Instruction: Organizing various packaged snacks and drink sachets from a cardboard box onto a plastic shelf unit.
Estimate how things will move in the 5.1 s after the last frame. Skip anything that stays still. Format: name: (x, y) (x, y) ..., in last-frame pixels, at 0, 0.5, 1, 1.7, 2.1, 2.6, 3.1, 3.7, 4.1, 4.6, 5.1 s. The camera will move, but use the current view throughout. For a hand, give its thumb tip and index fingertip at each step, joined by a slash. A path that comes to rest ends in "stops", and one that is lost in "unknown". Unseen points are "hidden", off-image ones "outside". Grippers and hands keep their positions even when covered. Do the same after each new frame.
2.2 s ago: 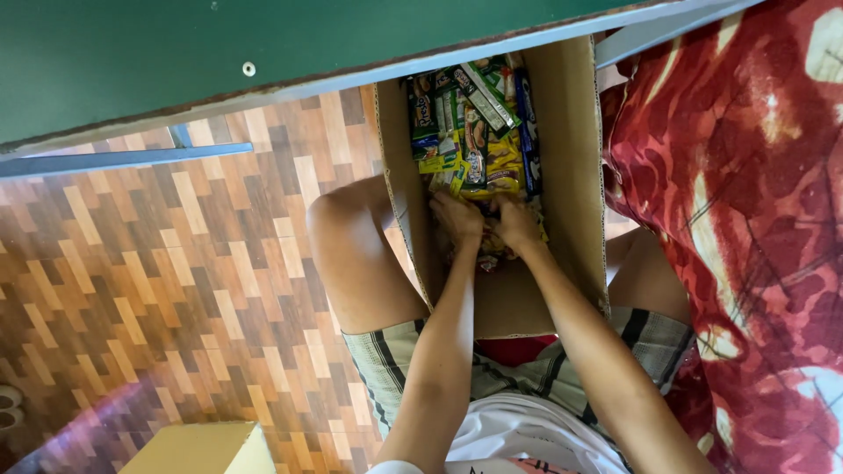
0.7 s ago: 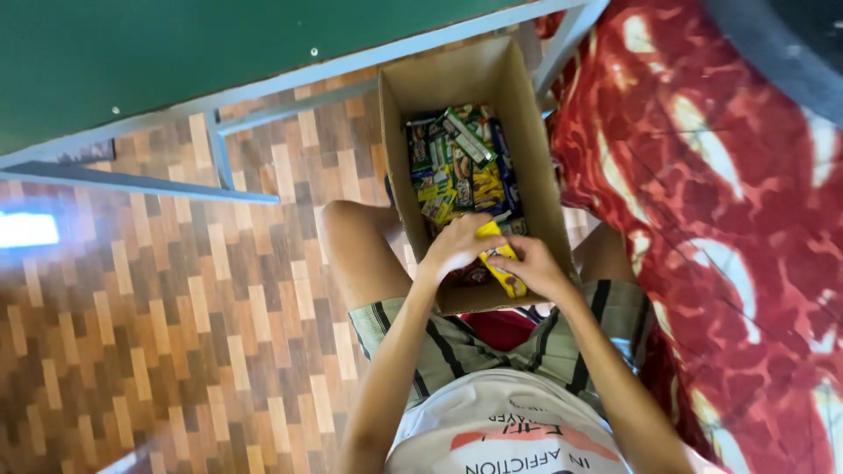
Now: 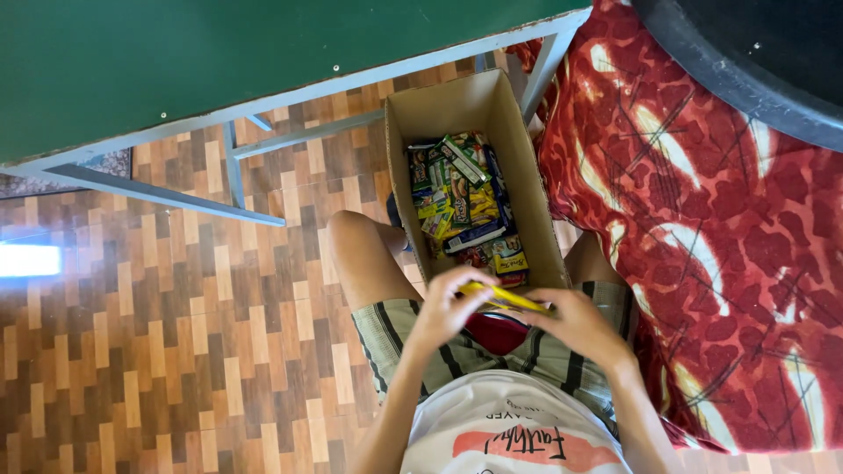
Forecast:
yellow Presto chocolate biscuit pack: (504, 298) (508, 322) (515, 296) (505, 299) (502, 303) (513, 300) (550, 302) (590, 314) (761, 272) outside outside
left hand: (488, 287)/(491, 282) (499, 297)/(500, 294) (483, 275)/(483, 275) (513, 298)/(497, 273) (494, 297)/(482, 275) (484, 294)/(478, 282) (501, 302)/(511, 282) (520, 297)/(523, 288) (667, 258)/(681, 196) outside outside
right hand: (521, 315)/(519, 299) (505, 337)/(504, 337) (536, 322)/(529, 299) (502, 328)/(505, 277) (505, 321)/(508, 284) (538, 321)/(543, 280) (616, 308)/(613, 279) (681, 356)/(680, 337) outside outside outside

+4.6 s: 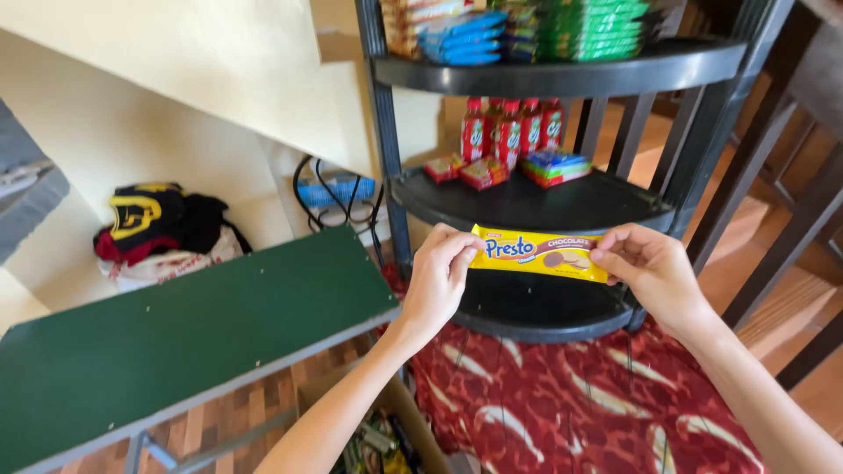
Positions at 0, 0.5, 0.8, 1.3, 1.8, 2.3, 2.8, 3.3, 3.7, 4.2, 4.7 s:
yellow Presto chocolate biscuit pack: (540, 253) (532, 224) (531, 219) (521, 228) (393, 342) (400, 399) (385, 399) stops
open cardboard box of snacks: (375, 428) (375, 428) (375, 428) (375, 428) (375, 428) (375, 428) (375, 428) (375, 428) (375, 428) (375, 428) (319, 368)
left hand: (473, 246)/(478, 244) (479, 217)/(482, 216) (479, 213)/(484, 211) (470, 220)/(466, 217) (380, 327)/(378, 320) (395, 408)/(402, 400) (388, 416)/(378, 401) (415, 450)/(391, 429) (433, 454)/(422, 436) (421, 452)/(422, 445) (349, 454)/(322, 429)
right hand: (598, 253)/(597, 250) (579, 221)/(577, 221) (578, 216)/(576, 210) (574, 223)/(572, 219) (434, 379)/(431, 363) (421, 449)/(423, 438) (435, 455)/(427, 430) (446, 461)/(432, 438) (440, 461)/(441, 452) (432, 435)/(431, 416) (450, 412)/(453, 399)

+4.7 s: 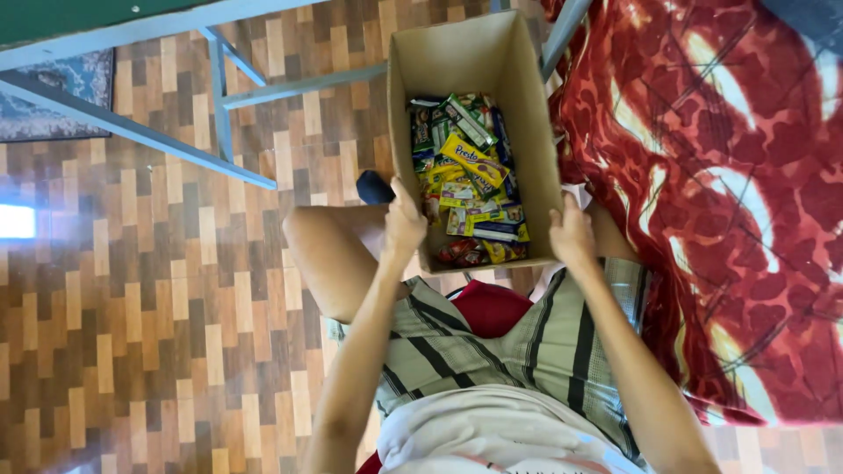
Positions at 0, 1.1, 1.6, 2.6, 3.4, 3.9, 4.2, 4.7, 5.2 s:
yellow and blue Birch Tree milk sachet: hidden hidden hidden hidden hidden (498, 184) (506, 145) (471, 143) (471, 143)
open cardboard box of snacks: (474, 147) (475, 149) (478, 174) (491, 135) stops
left hand: (417, 212)/(392, 175) (408, 205)/(398, 185) (414, 216)/(402, 201) (486, 211)/(489, 198) (482, 229)/(484, 225) (494, 177)/(488, 167) (496, 147)/(487, 129) (462, 141)/(457, 122) (463, 142)/(461, 124)
right hand: (551, 211)/(559, 196) (529, 185)/(562, 155) (538, 198)/(554, 164) (516, 208)/(508, 189) (485, 230)/(488, 234) (499, 181)/(506, 170) (527, 135)/(529, 126) (491, 188)/(501, 198) (474, 168)/(470, 156)

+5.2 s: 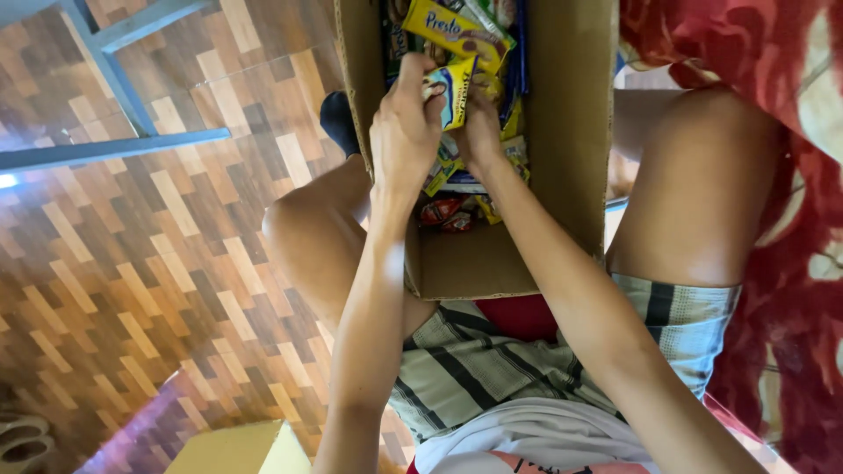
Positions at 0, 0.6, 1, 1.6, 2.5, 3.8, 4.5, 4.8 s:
yellow and blue Birch Tree milk sachet: (449, 95) (457, 91) (454, 89) (471, 96) (513, 152) (502, 144) (495, 158) (496, 160)
yellow and blue chocolate chip cookie pack: hidden hidden (506, 126) (488, 95) outside stops
left hand: (437, 93)/(427, 66) (445, 93)/(433, 64) (439, 90)/(427, 60) (462, 93)/(444, 60) (469, 113)/(475, 129) (487, 168)/(488, 142) (482, 153)/(478, 140) (480, 143)/(481, 142)
right hand: (462, 93)/(455, 73) (489, 125)/(530, 112) (514, 118)/(519, 118) (516, 36)/(511, 20) (531, 102)/(533, 139) (499, 166)/(496, 134) (495, 170)/(491, 146) (495, 168)/(492, 142)

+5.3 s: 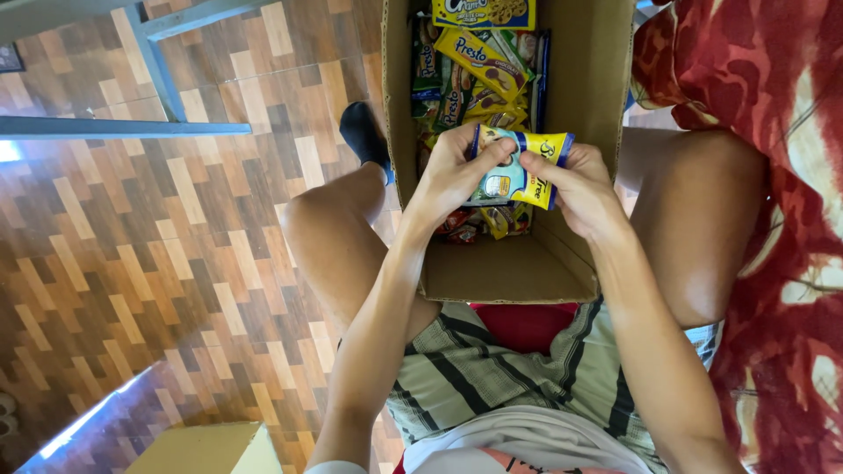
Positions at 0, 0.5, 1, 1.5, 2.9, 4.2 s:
yellow and blue Birch Tree milk sachet: (519, 167) (544, 159) (546, 157) (549, 159) (525, 150) outside
left hand: (509, 144)/(506, 153) (509, 128)/(511, 148) (514, 129)/(504, 140) (508, 123)/(529, 147) (509, 181)/(513, 123) outside
right hand: (526, 157)/(519, 150) (576, 113)/(568, 150) (599, 117)/(580, 157) (608, 109)/(580, 148) (561, 134)/(590, 111) outside

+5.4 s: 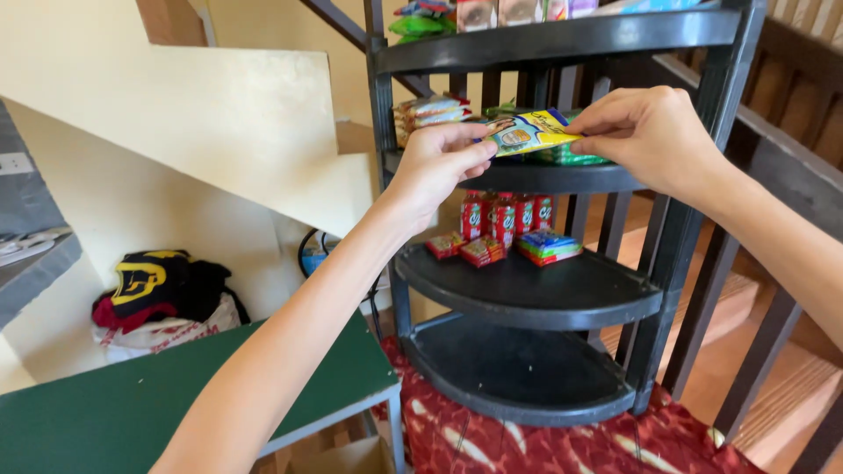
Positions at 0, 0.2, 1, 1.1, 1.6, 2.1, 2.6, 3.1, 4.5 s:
yellow and blue Birch Tree milk sachet: (529, 133) (539, 102) (533, 99) (533, 103) (527, 106) (528, 94) (548, 97) (536, 128) hidden
left hand: (493, 146)/(495, 131) (507, 110)/(509, 112) (514, 97)/(503, 106) (518, 105)/(504, 116) (513, 111)/(499, 124) (491, 115)/(507, 98) (526, 115)/(528, 100) (494, 246)/(490, 239) outside
right hand: (580, 144)/(574, 127) (583, 107)/(579, 91) (574, 78)/(559, 90) (570, 83)/(561, 94) (561, 99)/(548, 106) (562, 91)/(562, 97) (563, 110)/(560, 90) (498, 261)/(504, 243) outside

